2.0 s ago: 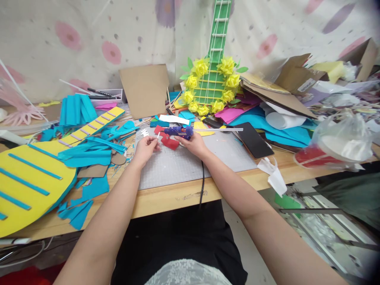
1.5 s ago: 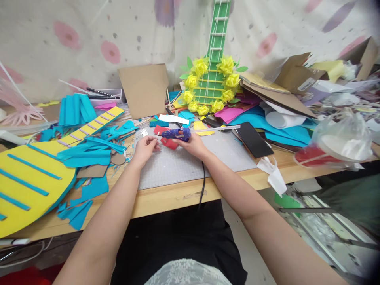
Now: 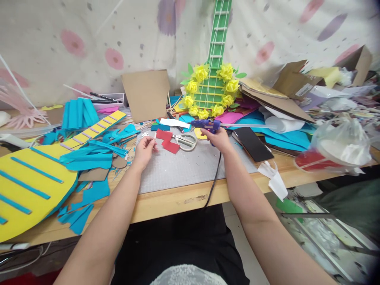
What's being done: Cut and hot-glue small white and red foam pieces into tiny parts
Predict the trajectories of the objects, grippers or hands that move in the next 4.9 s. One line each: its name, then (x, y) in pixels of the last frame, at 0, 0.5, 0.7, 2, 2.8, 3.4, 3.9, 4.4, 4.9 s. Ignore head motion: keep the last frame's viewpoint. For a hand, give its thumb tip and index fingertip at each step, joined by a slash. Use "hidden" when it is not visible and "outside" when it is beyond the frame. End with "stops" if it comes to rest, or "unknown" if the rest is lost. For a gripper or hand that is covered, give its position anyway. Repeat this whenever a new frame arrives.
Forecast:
small white foam strip: (154, 138) (147, 135) (146, 135) (158, 138) (163, 139) stops
red foam piece: (171, 147) (171, 147) (171, 147) (170, 141) stops
left hand: (156, 140)/(154, 141) (148, 137)/(147, 139) (147, 137)/(146, 138) (165, 143)/(163, 141) (165, 143)/(167, 146) (167, 143)/(167, 148) (168, 145)/(167, 150) (164, 143)/(165, 147) (165, 143)/(167, 148)
right hand: (201, 129)/(202, 132) (206, 137)/(212, 132) (212, 143)/(221, 138) (170, 136)/(171, 138) (173, 134)/(173, 136) (170, 134)/(173, 138) stops

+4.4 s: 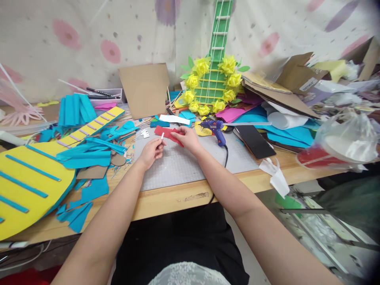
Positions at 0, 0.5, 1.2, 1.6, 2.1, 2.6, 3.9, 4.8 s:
right hand: (170, 133)/(175, 135) (170, 134)/(173, 136) (169, 135)/(170, 136) (171, 134)/(170, 136) (170, 135)/(169, 137) (169, 133)/(170, 135) (168, 133)/(171, 131) (164, 138)/(168, 133)

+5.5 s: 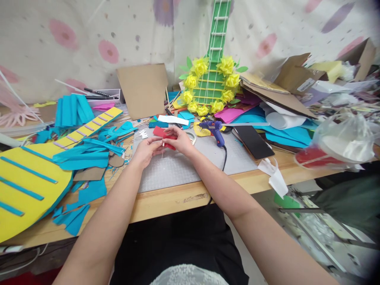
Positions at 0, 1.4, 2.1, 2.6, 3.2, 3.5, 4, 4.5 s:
red foam piece: (169, 142) (160, 133) stops
left hand: (164, 142)/(162, 139) (160, 137)/(155, 136) (161, 137)/(154, 135) (161, 138)/(154, 134) (161, 138)/(151, 136) (161, 138)/(148, 137) stops
right hand: (162, 141)/(165, 133) (158, 140)/(165, 129) (161, 139)/(168, 130) (160, 140)/(167, 132) (164, 134)/(171, 127) stops

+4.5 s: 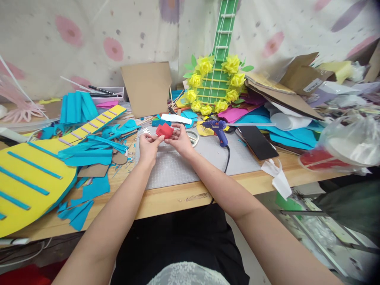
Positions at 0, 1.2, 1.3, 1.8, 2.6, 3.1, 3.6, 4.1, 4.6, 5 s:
red foam piece: (164, 131) (158, 131) (157, 131) (150, 127) (147, 128) (148, 129) (151, 131) (152, 131) (154, 131) (155, 133)
white-handled scissors: (193, 137) (193, 137) (183, 137) (184, 137) (171, 141) (170, 140) (167, 141) (168, 141) (170, 140) (171, 138)
left hand: (165, 136)/(149, 136) (157, 134)/(145, 135) (155, 134)/(144, 135) (150, 132)/(144, 134) (147, 133)/(144, 132) (148, 133)/(146, 132) (151, 134)/(148, 133) (152, 135)/(149, 133) (154, 134)/(150, 133) (155, 134)/(150, 134)
right hand: (163, 140)/(172, 127) (178, 137)/(180, 131) (188, 141)/(188, 136) (192, 145)/(192, 142) (169, 146)/(178, 150) (167, 147)/(176, 151) (161, 147)/(174, 149) (163, 148)/(174, 149) (164, 146)/(174, 148) (167, 145)/(178, 146)

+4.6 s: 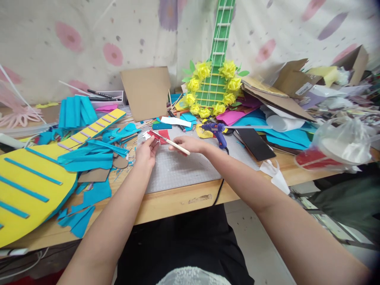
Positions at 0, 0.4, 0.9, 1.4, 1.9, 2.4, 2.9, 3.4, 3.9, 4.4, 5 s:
red foam piece: (154, 134) (156, 136) (164, 145) (163, 145) (162, 145) (158, 142) (164, 139) (166, 140) stops
white-handled scissors: (172, 142) (173, 141) (188, 140) (184, 140) (184, 141) (185, 137) (195, 139) stops
left hand: (155, 138)/(151, 136) (156, 137)/(151, 137) (164, 144)/(157, 140) (164, 143)/(155, 140) (163, 143)/(155, 140) (160, 138)/(149, 137) (166, 140)/(153, 137) (168, 141)/(155, 138) stops
right hand: (166, 149)/(176, 151) (168, 148)/(178, 148) (192, 144)/(191, 151) (182, 148)/(187, 148) (184, 148)/(188, 147) (186, 140)/(190, 137) (162, 138)/(166, 128) (165, 139)/(168, 128) (169, 140)/(166, 131) (167, 136)/(170, 123) (166, 140)/(170, 126)

